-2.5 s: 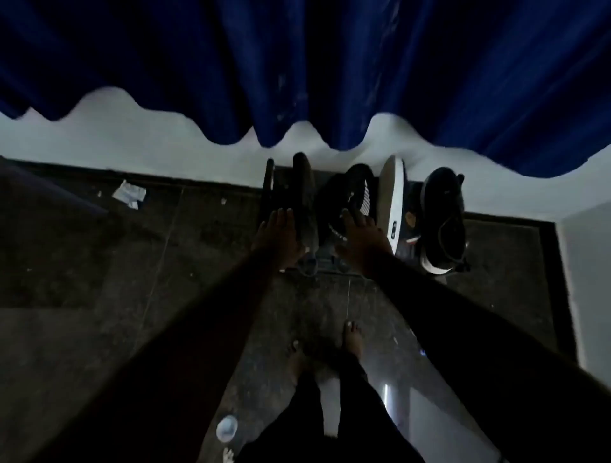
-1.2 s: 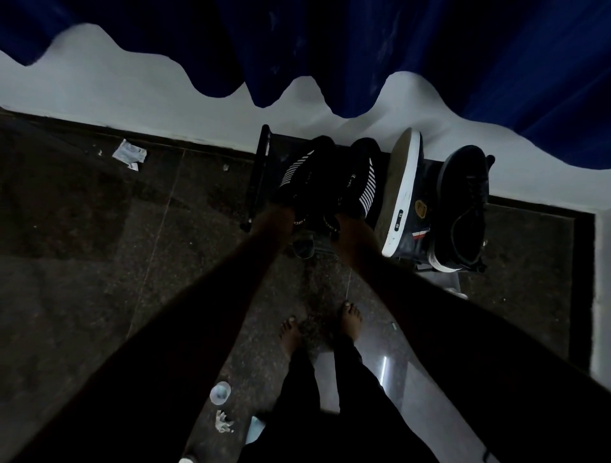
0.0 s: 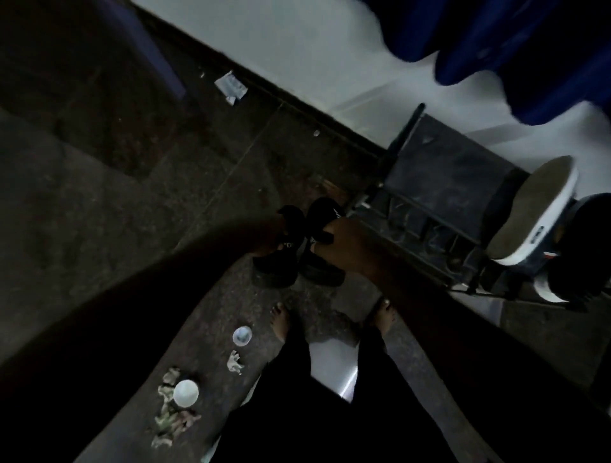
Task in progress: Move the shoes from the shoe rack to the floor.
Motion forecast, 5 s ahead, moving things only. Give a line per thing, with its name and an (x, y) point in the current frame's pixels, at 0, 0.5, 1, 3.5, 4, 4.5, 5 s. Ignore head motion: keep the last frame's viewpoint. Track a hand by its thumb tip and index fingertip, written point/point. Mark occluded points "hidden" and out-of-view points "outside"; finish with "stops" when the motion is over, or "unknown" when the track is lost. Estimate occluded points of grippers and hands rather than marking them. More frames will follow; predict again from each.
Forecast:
black shoe with white stripes: (323, 241) (282, 239) (286, 222) (276, 218) stops
dark sneaker with white sole: (535, 212) (535, 212) (535, 212) (535, 212) (530, 213) (524, 209) (513, 209)
dark sneaker with white sole: (579, 248) hidden hidden hidden (558, 242) (559, 243) (552, 242)
right hand: (315, 246)/(328, 253) (273, 256)/(276, 249) (268, 246)/(268, 243) unknown

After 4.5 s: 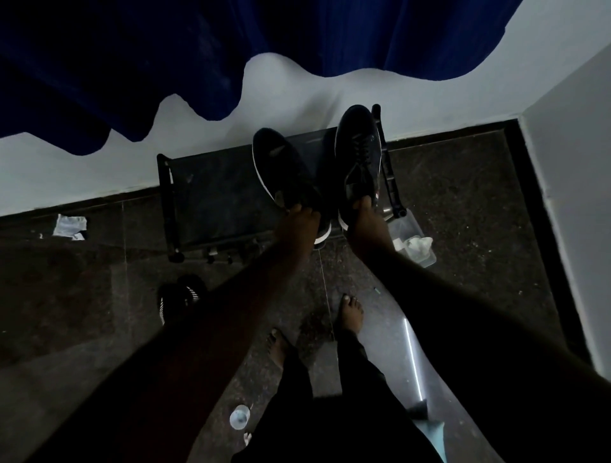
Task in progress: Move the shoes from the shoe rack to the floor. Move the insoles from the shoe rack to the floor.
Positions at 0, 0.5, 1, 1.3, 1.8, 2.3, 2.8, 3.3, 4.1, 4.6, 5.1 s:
dark sneaker with white sole: (288, 179) (286, 183) (225, 212) (92, 265) (76, 387) (191, 354) (202, 310) (205, 289) (209, 289) stops
dark sneaker with white sole: (357, 167) (354, 169) (275, 183) (161, 214) (140, 321) (226, 325) (237, 294) (238, 277) (236, 270) (231, 272) (230, 281)
left hand: (309, 240)/(310, 232) (309, 233)/(309, 216) (219, 269)/(224, 234) (104, 352)/(106, 321) outside/(101, 435) (198, 366)/(199, 358) (212, 330)/(214, 325) (216, 316)/(221, 315) (219, 315)/(219, 310) (241, 297)/(236, 291) (254, 279)/(250, 282)
right hand: (353, 219)/(357, 210) (347, 220)/(346, 218) (265, 253)/(264, 246) (133, 322)/(139, 311) (109, 407)/(118, 399) (212, 357)/(220, 349) (236, 321)/(239, 317) (241, 310)/(243, 309) (236, 312)/(236, 308) (243, 297)/(240, 290) (261, 262)/(264, 259)

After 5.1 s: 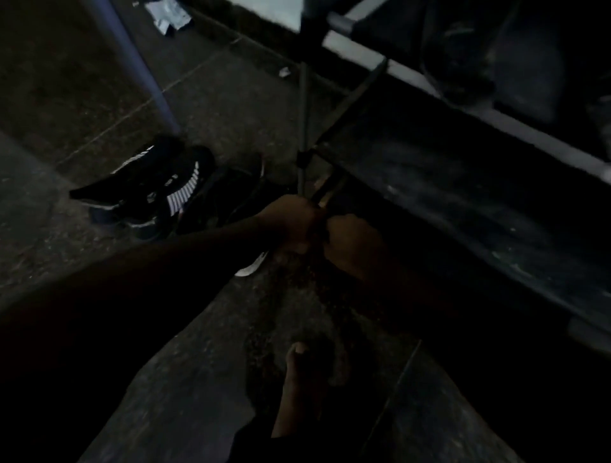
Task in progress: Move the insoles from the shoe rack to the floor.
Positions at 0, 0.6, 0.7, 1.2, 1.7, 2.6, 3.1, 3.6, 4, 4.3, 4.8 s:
dark insole with short white marks: hidden (475, 34) (475, 34) (475, 34) (475, 34) (427, 144) (411, 294) (368, 305) (361, 300) (354, 308) (354, 308)
left hand: (301, 240)/(291, 239) outside/(439, 389) outside/(467, 415) (536, 236)/(480, 256) (459, 68)/(402, 91) (371, 266)/(373, 230) (385, 386)/(386, 386) (344, 360)/(337, 362) (333, 342)/(325, 333) (431, 279)/(424, 305) outside
right hand: (352, 216)/(357, 222) outside outside (597, 399)/outside (500, 191)/(520, 170) (426, 312)/(418, 296) (417, 448)/(413, 446) (367, 384)/(360, 374) (366, 378)/(362, 372) (487, 342)/(470, 349) outside

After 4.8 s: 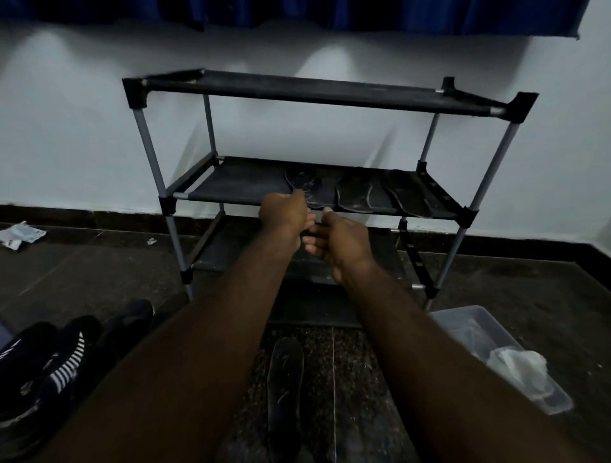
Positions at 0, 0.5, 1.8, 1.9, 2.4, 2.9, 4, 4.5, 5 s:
dark insole with white zigzag mark: (304, 184) (304, 184) (333, 326) (338, 346) (337, 392) (323, 393) (332, 415) stops
plain dark insole: (354, 191) (354, 191) (354, 191) (354, 191) (354, 191) (354, 191) (354, 191) (358, 202) (374, 327)
left hand: (298, 193)/(305, 202) (290, 217)/(293, 219) (324, 369)/(331, 366) (329, 389)/(335, 388) (325, 435)/(324, 430) (319, 442)/(310, 437) (345, 199)/(347, 210) (356, 227)/(357, 226) (369, 376)/(366, 368)
right hand: (326, 210)/(312, 219) (324, 215)/(309, 228) (359, 367)/(344, 372) (364, 391)/(351, 395) (361, 440)/(354, 450) (351, 457)/(343, 453) (377, 215)/(368, 217) (377, 234)/(368, 231) (410, 388)/(401, 375)

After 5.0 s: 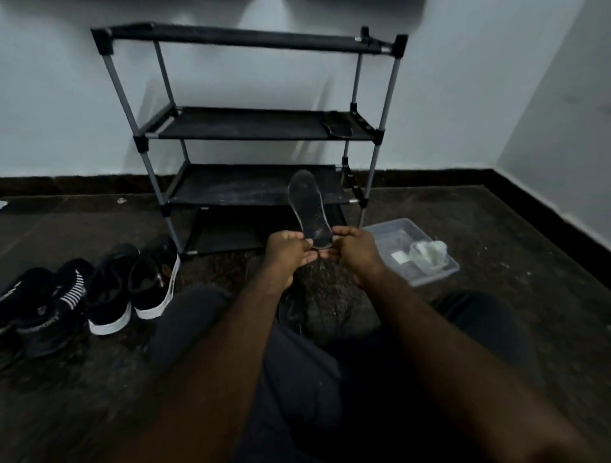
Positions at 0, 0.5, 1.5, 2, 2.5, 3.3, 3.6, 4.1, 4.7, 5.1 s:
plain dark insole: (309, 208) (317, 273) (319, 267) stops
plain black insole: (337, 124) (337, 124) (337, 124) (337, 124) (345, 136) (350, 251) (347, 269) (345, 272) (346, 261) (346, 261)
left hand: (310, 242)/(308, 239) (316, 308)/(315, 301) (325, 179)/(329, 183) (333, 134)/(332, 141) (337, 157)/(343, 159) (344, 273)/(342, 269) (339, 294)/(338, 291) (338, 298)/(341, 299) (295, 288)/(286, 290) (263, 283)/(256, 285)
right hand: (334, 242)/(328, 235) (340, 304)/(332, 302) (352, 161)/(347, 165) (356, 130)/(355, 136) (357, 160)/(354, 155) (366, 273)/(361, 270) (364, 292)/(362, 293) (364, 299)/(363, 299) (325, 314)/(332, 292) (309, 324)/(303, 306)

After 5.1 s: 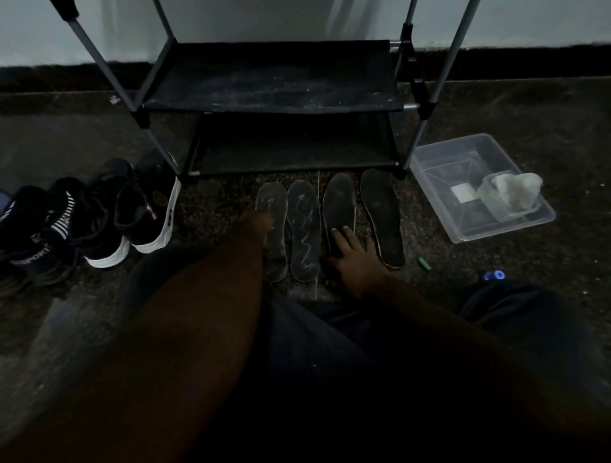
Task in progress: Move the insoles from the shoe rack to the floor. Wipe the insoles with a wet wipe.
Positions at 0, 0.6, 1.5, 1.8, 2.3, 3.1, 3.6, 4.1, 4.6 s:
white wet wipe: (516, 191) (516, 191) (516, 191) (514, 183) (513, 188) (411, 215) (377, 245) (371, 245) (374, 238)
left hand: (272, 219)/(267, 220) (302, 203)/(295, 202) (375, 237)/(373, 205) (412, 246)/(414, 217) (411, 243)/(414, 220) (400, 199)/(408, 210) (359, 243)/(360, 241) (351, 235)/(354, 240) (357, 215)/(373, 240)
right hand: (327, 277)/(322, 252) (364, 241)/(367, 244) (437, 235)/(447, 234) (491, 197)/(507, 190) (526, 191)/(538, 192) (422, 213)/(421, 204) (381, 244)/(373, 235) (384, 240)/(377, 238) (358, 250)/(358, 241)

